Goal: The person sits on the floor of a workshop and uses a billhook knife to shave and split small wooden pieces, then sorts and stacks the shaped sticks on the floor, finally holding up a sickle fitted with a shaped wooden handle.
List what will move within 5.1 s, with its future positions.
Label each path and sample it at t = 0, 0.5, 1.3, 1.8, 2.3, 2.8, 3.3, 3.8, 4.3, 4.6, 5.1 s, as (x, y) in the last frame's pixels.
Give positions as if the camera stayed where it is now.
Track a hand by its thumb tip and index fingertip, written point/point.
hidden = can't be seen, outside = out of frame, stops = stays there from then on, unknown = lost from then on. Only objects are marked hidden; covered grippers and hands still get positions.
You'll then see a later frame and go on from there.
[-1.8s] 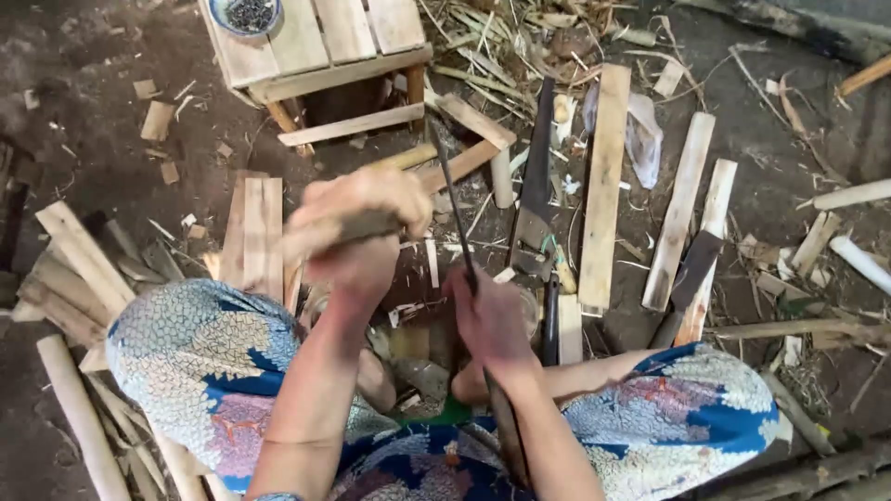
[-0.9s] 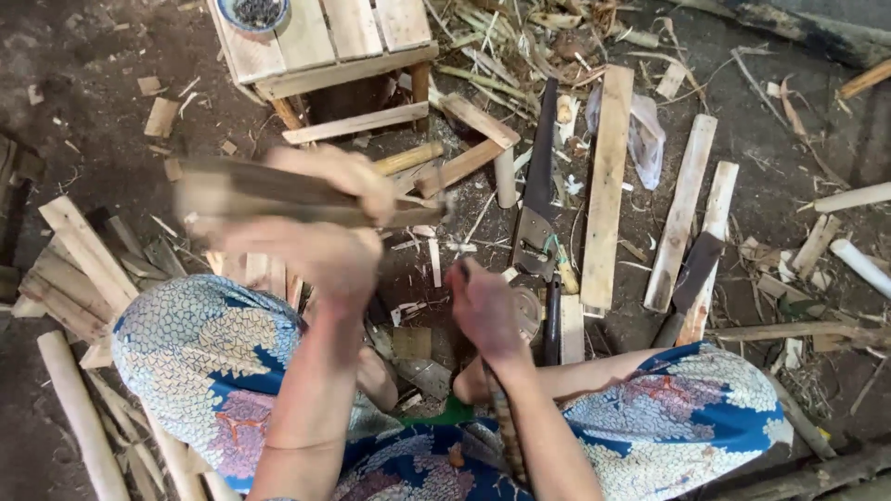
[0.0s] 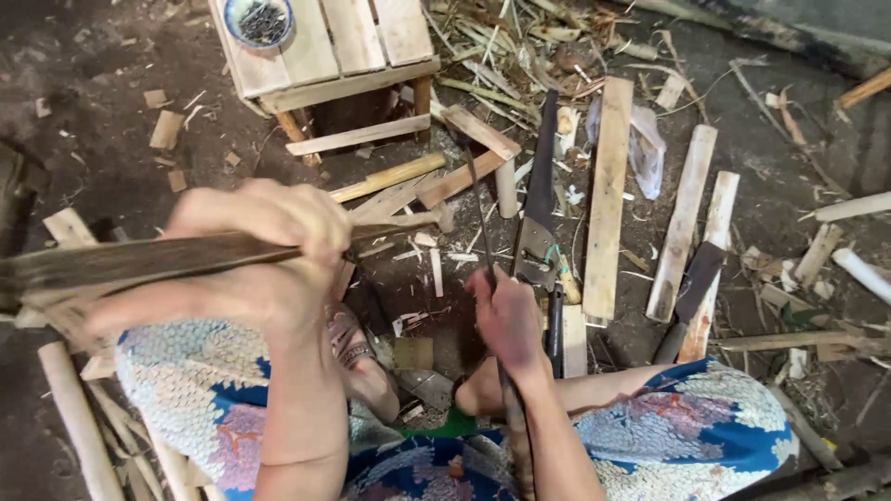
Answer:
brown wooden slat: (258, 250) (285, 228) (277, 186) (381, 171) (311, 176) (324, 248) (350, 282) (402, 317) (470, 328) (313, 221) (359, 226)
billhook knife with long handle: (497, 306) (487, 308) (533, 310) (556, 300) (546, 322) (528, 310) (539, 322) (523, 314) (524, 313) (537, 308) (528, 309)
left hand: (127, 335)/(283, 238) (191, 277)/(324, 208) (72, 194)/(197, 158) (285, 158)/(395, 133) (301, 159)/(363, 188) (353, 212)/(389, 250) (388, 272)/(409, 294) (472, 338)/(450, 326) (507, 340)/(480, 325) (267, 203)/(329, 231) (321, 246)/(390, 200)
right hand: (479, 278)/(473, 289) (464, 290)/(456, 298) (559, 261)/(501, 247) (546, 263)/(537, 258) (557, 254)/(531, 238) (511, 265)/(521, 205) (545, 260)/(517, 209) (517, 256)/(504, 205) (513, 238)/(499, 211) (535, 240)/(524, 204) (524, 246)/(511, 194)

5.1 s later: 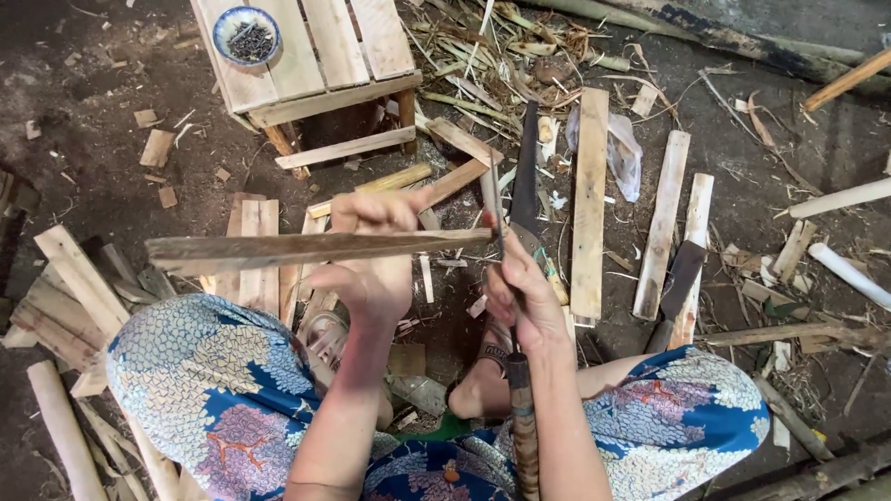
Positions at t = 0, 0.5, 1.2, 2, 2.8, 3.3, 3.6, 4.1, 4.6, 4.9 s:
brown wooden slat: (341, 246) (382, 256) (375, 233) (419, 215) (433, 239) (374, 11) outside outside outside outside
billhook knife with long handle: (512, 320) (516, 322) (528, 349) (519, 333) (486, 337) (494, 322) (480, 204) (442, 133) (432, 114) (433, 122)
left hand: (303, 267)/(371, 220) (285, 319)/(352, 296) (227, 187)/(303, 210) (422, 196)/(428, 198) (428, 202)/(430, 173) outside outside outside outside outside
right hand: (505, 259)/(492, 209) (501, 252)/(503, 237) (507, 270)/(519, 229) (495, 307)/(492, 253) (452, 271)/(452, 267) (489, 304)/(481, 307) (467, 167)/(467, 162) (426, 86)/(421, 67) (411, 67)/(408, 59) (408, 75)/(407, 75)

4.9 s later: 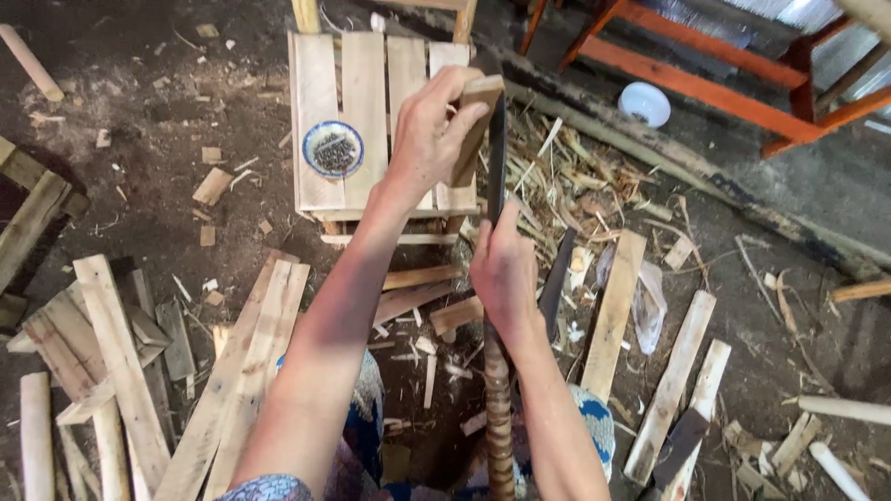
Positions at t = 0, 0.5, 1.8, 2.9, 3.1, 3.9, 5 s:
brown wooden slat: (472, 132) (476, 141) (470, 144) (466, 144) (452, 139) (485, 145) (491, 144)
billhook knife with long handle: (496, 271) (492, 293) (486, 302) (484, 312) (497, 310) stops
left hand: (482, 105)/(490, 91) (483, 117)/(490, 93) (475, 118)/(475, 97) (465, 112)/(468, 90) (459, 108)/(457, 85) (511, 102)/(514, 99) (522, 105)/(526, 98)
right hand: (484, 225)/(483, 224) (485, 245)/(489, 246) (474, 241)/(480, 232) (478, 254)/(475, 254) (483, 248)/(479, 248) (490, 250)/(486, 250) (490, 236)/(483, 239)

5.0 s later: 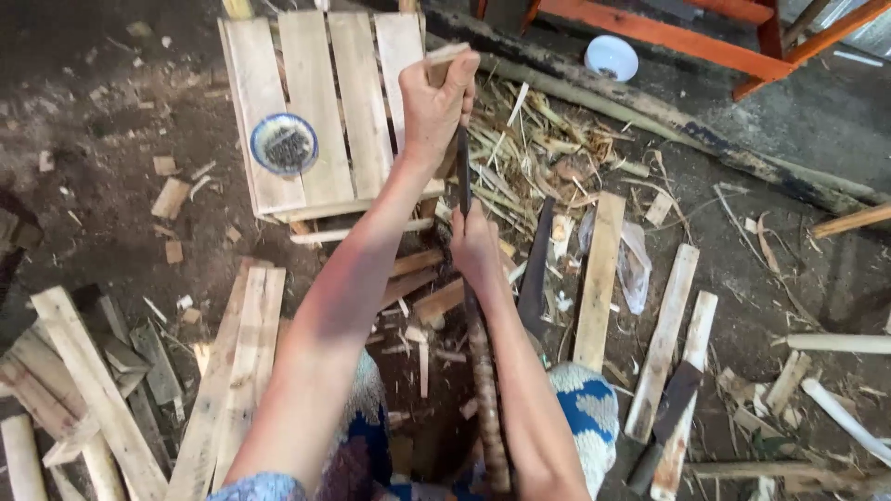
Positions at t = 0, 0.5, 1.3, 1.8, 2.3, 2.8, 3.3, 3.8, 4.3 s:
billhook knife with long handle: (472, 285) (468, 275) (496, 274) (473, 274) (473, 288) (494, 270) (469, 279) (473, 287) (473, 294)
left hand: (474, 62)/(479, 52) (464, 63)/(476, 63) (482, 62)/(491, 52) (477, 56)/(487, 60) (469, 63)/(480, 69) (482, 66)/(492, 66) (484, 61)/(489, 64) (487, 66)/(490, 56) (448, 61)/(453, 50)
right hand: (458, 211)/(452, 214) (458, 223)/(465, 219) (478, 211)/(476, 210) (463, 205)/(462, 204) (465, 231)/(469, 232) (472, 200)/(469, 205) (469, 209)/(462, 216) (462, 225)/(464, 222) (462, 229)/(466, 229)

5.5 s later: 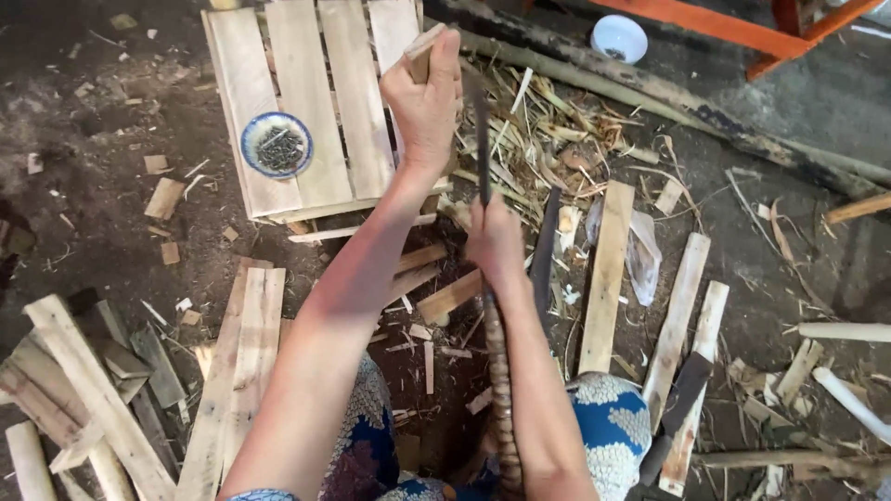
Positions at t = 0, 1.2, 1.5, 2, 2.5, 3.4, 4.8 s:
brown wooden slat: (434, 90) (438, 80) (435, 97) (444, 87) (425, 107) (445, 106) (425, 140)
billhook knife with long handle: (491, 278) (473, 277) (487, 279) (476, 274) (474, 290) (474, 294) (500, 292)
left hand: (454, 45)/(457, 28) (458, 36)/(459, 17) (455, 41)/(462, 26) (461, 40)/(466, 37) (448, 51)/(445, 28) (472, 48)/(482, 55) (371, 35)/(413, 73)
right hand: (471, 204)/(469, 209) (466, 216)/(467, 215) (474, 210)/(472, 214) (462, 213)/(460, 216) (461, 218)/(465, 222) (464, 227)/(465, 226) (484, 217)/(485, 225)

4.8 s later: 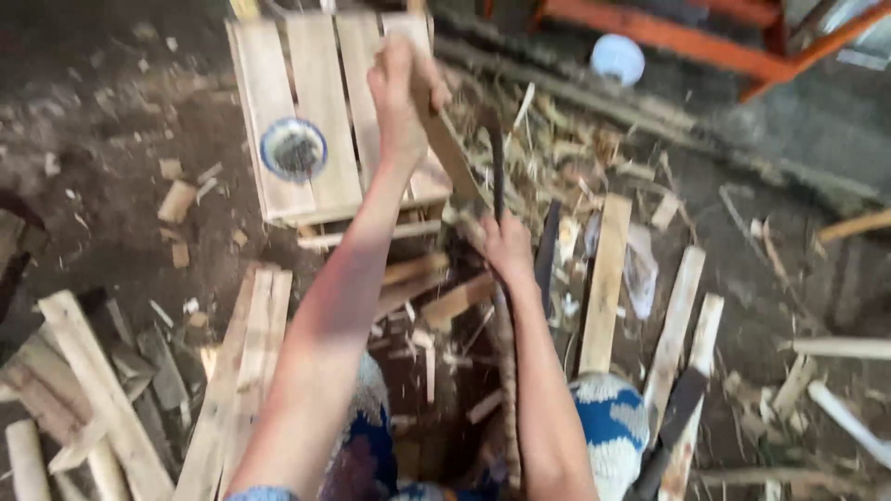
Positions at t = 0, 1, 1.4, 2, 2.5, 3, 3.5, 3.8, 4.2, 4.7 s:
brown wooden slat: (439, 128) (448, 206) (476, 209) (378, 291) (335, 303) (340, 332) (370, 354) (364, 342) stops
billhook knife with long handle: (503, 285) (576, 396) (606, 414) (744, 470) (615, 420) hidden hidden hidden hidden hidden
wooden frame of slats and round legs: (459, 295) (459, 295) (459, 295) (459, 295) (459, 295) (459, 295) (459, 295) (473, 257) (512, 275) (534, 290)
short round wooden leg: hidden hidden hidden hidden hidden hidden hidden (440, 196) (480, 197) (525, 202)
left hand: (391, 34)/(427, 71) (239, 139)/(425, 119) (391, 203)/(511, 198) (359, 246)/(379, 234) (308, 261)/(320, 252) (314, 303)/(311, 295) (343, 296)/(317, 292) (424, 235)/(430, 236) (492, 193)/(482, 190) (514, 214)/(522, 190)
right hand: (488, 213)/(488, 222) (543, 374)/(553, 386) (587, 376)/(582, 379) (738, 446)/(727, 446) (663, 397)/(648, 401) (656, 311)/(657, 287) (481, 260)/(514, 230) (484, 248)/(502, 232) (520, 286)/(543, 268) (529, 303)/(556, 284)

